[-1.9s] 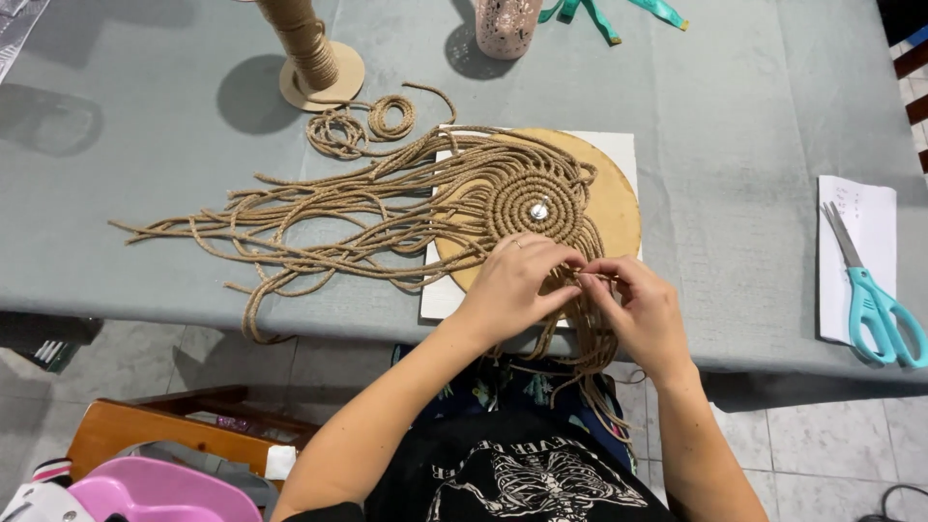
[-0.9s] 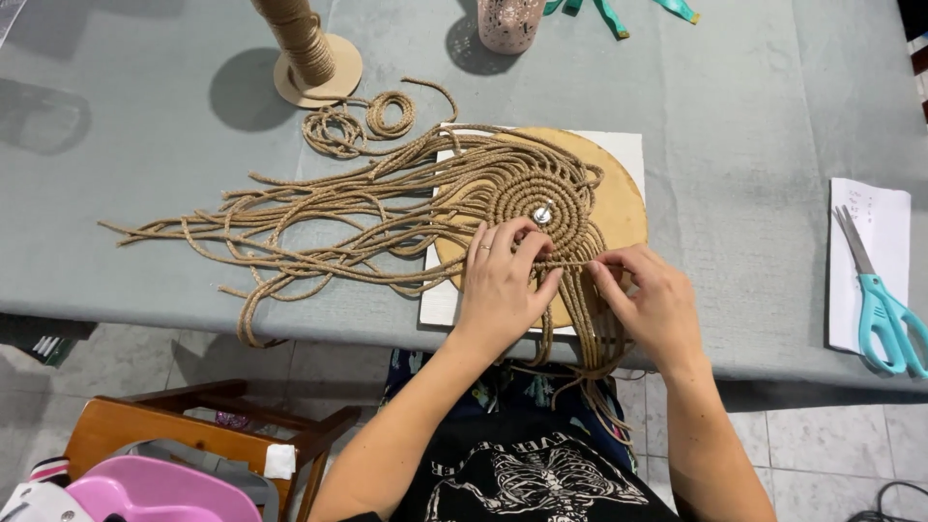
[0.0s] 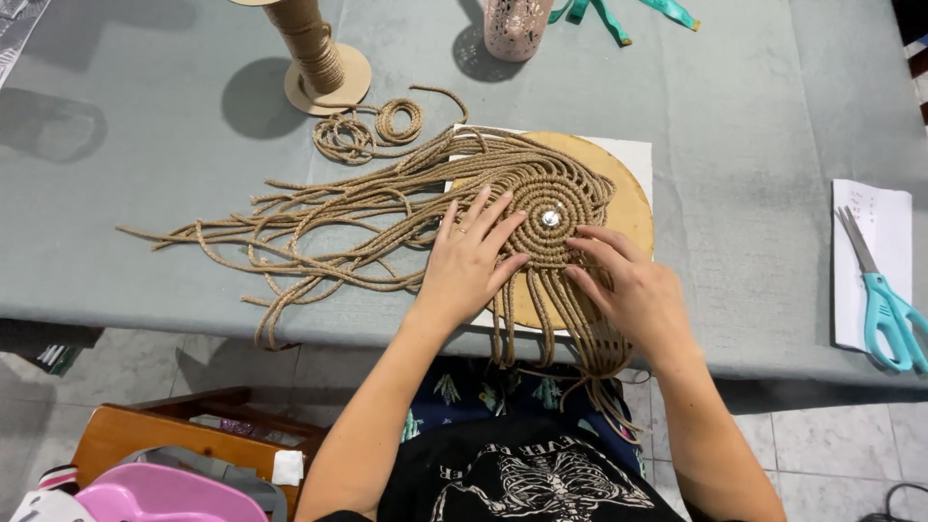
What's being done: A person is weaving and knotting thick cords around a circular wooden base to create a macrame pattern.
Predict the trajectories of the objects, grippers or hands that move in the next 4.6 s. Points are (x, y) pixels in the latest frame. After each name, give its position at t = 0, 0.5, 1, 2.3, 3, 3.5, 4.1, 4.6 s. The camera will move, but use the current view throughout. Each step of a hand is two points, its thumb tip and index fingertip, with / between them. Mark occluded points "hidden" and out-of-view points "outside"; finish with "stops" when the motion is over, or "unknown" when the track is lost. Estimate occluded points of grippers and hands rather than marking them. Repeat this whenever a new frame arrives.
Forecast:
left hand: (530, 258)/(523, 214) (528, 271)/(522, 255) (540, 269)/(536, 261) (607, 394)/(597, 351) (569, 295)/(558, 282) (547, 352)/(544, 315) (570, 315)/(564, 270) (544, 287)/(540, 265)
right hand: (570, 271)/(568, 244) (571, 284)/(580, 280) (576, 275)/(584, 272) (580, 290)/(567, 272) (578, 278)/(578, 271) (574, 288)/(578, 287) (567, 280)/(568, 281) (569, 299)/(569, 266)

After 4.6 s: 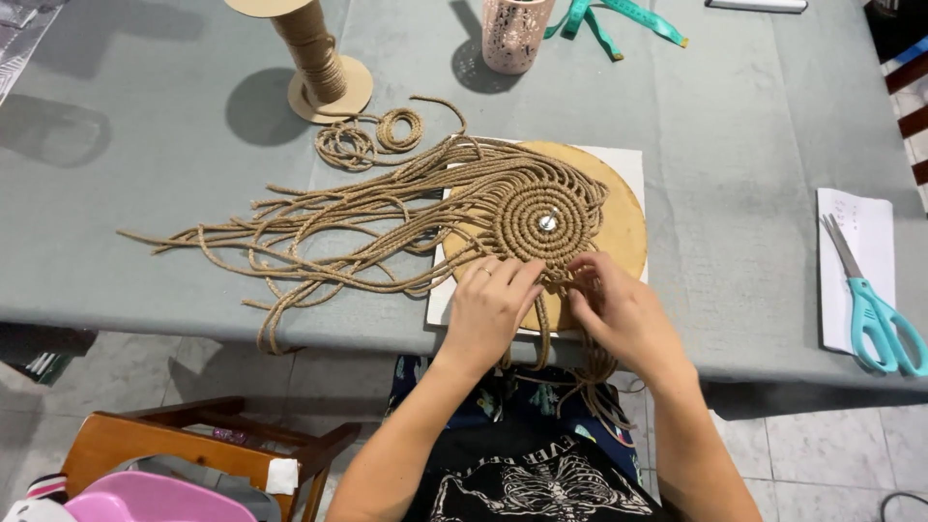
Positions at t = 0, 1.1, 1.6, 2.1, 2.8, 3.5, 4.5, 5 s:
left hand: (544, 286)/(540, 265) (474, 354)/(488, 349) (568, 270)/(572, 254) (558, 291)/(556, 277) (439, 451)/(417, 419) (514, 287)/(501, 270) (538, 273)/(532, 265) (541, 271)/(537, 267)
right hand: (569, 298)/(569, 266) (553, 275)/(562, 270) (580, 271)/(583, 254) (570, 282)/(566, 272) (576, 272)/(573, 261) (572, 289)/(571, 265) (558, 277)/(563, 272) (549, 279)/(557, 277)

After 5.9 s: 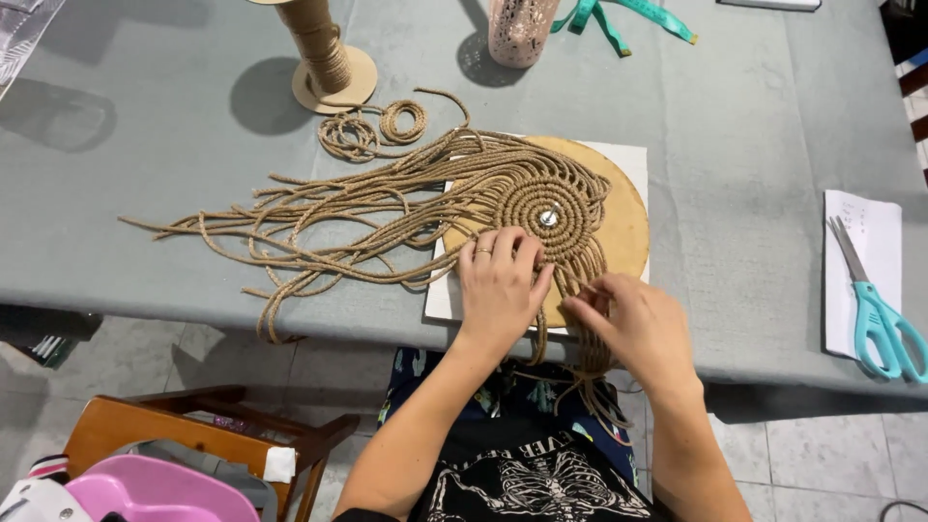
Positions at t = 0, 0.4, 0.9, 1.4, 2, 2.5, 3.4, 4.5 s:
left hand: (549, 269)/(535, 260) (564, 336)/(552, 287) (584, 366)/(607, 362) (560, 303)/(558, 278) (533, 357)/(533, 321) (560, 330)/(543, 279) (533, 267)/(543, 272) (572, 267)/(567, 253)
right hand: (572, 304)/(591, 297) (578, 311)/(596, 304) (605, 307)/(559, 298) (581, 274)/(580, 261) (578, 290)/(578, 283) (564, 286)/(565, 286) (571, 278)/(565, 263) (581, 270)/(578, 256)

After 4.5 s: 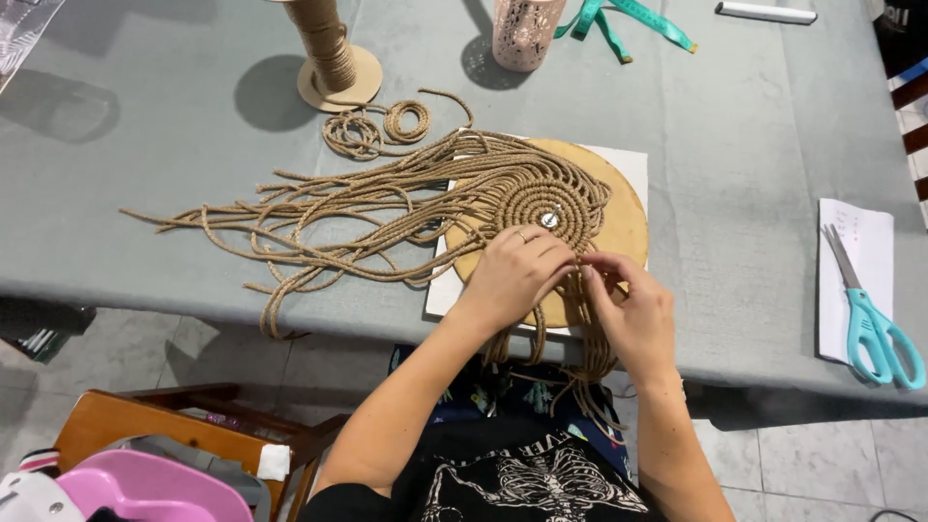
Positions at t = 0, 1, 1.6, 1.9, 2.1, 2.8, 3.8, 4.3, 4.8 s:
left hand: (573, 268)/(568, 255) (452, 434)/(429, 428) (518, 280)/(513, 281) (541, 284)/(536, 280) (533, 281)/(529, 289) (548, 274)/(538, 265) (551, 271)/(547, 264) (602, 351)/(599, 323) (522, 174)/(524, 158)
right hand: (582, 271)/(580, 257) (577, 271)/(577, 280) (569, 285)/(568, 266) (569, 276)/(566, 263) (565, 268)/(567, 260) (562, 282)/(571, 274) (571, 306)/(587, 296) (592, 282)/(588, 265) (589, 267)/(582, 265)

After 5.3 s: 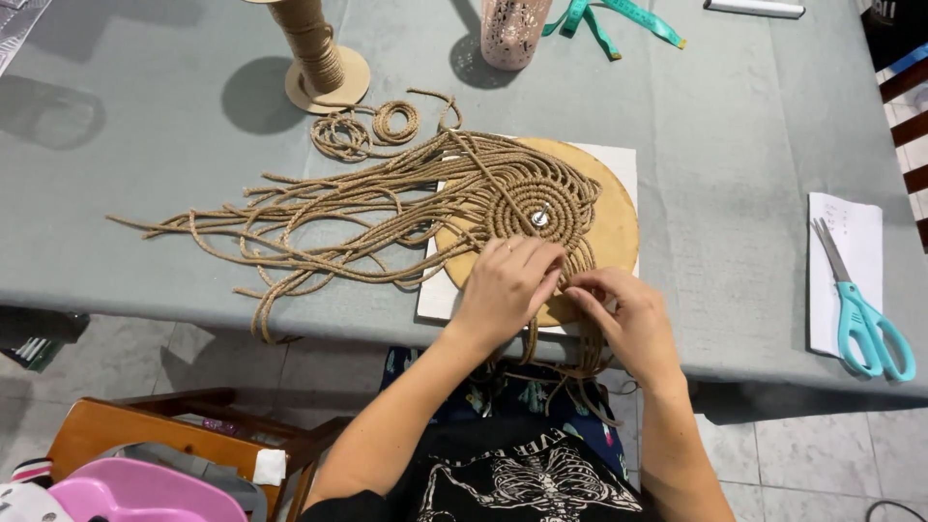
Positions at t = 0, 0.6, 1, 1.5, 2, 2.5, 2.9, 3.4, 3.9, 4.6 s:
left hand: (560, 273)/(563, 258) (572, 340)/(559, 334) (545, 328)/(534, 296) (531, 272)/(531, 255) (534, 268)/(542, 272) (514, 329)/(521, 322) (572, 253)/(574, 245) (560, 286)/(557, 268) (503, 441)/(475, 445) (527, 283)/(518, 268)
right hand: (567, 290)/(565, 282) (576, 277)/(579, 280) (575, 274)/(579, 282) (574, 285)/(577, 261) (570, 274)/(567, 261) (558, 268)/(564, 262) (584, 266)/(589, 242) (574, 276)/(575, 275) (578, 270)/(577, 281) (571, 279)/(573, 265)

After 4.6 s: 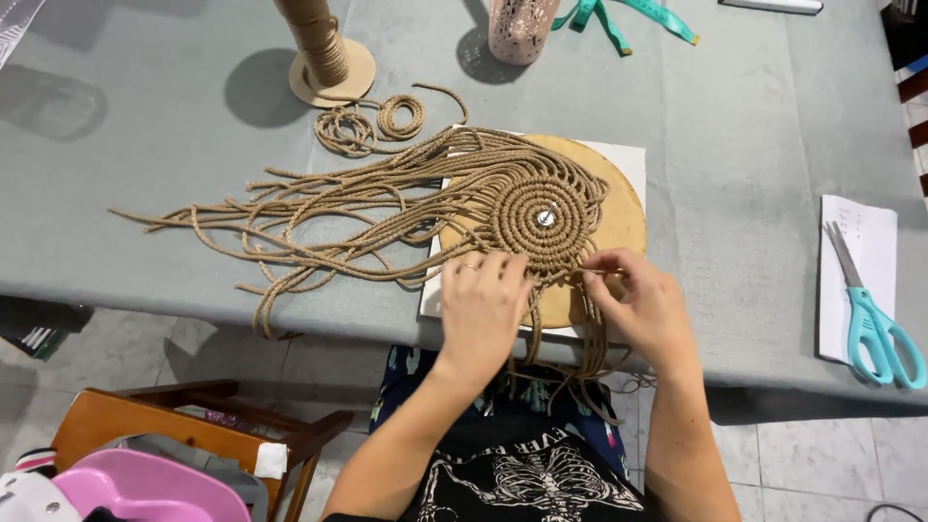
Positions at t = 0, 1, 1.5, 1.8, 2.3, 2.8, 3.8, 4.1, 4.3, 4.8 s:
left hand: (534, 282)/(525, 267) (571, 329)/(563, 280) (470, 359)/(442, 309) (463, 376)/(452, 345) (528, 389)/(531, 407) (372, 287)/(351, 242) (548, 326)/(551, 294) (534, 330)/(548, 332) (508, 213)/(504, 187) (552, 300)/(557, 271)
right hand: (580, 279)/(582, 265) (579, 278)/(594, 256) (547, 281)/(569, 225) (533, 276)/(574, 233) (535, 282)/(576, 236) (547, 298)/(597, 247) (569, 298)/(573, 282) (556, 332)/(552, 303) (574, 293)/(571, 287) (555, 311)/(556, 303)

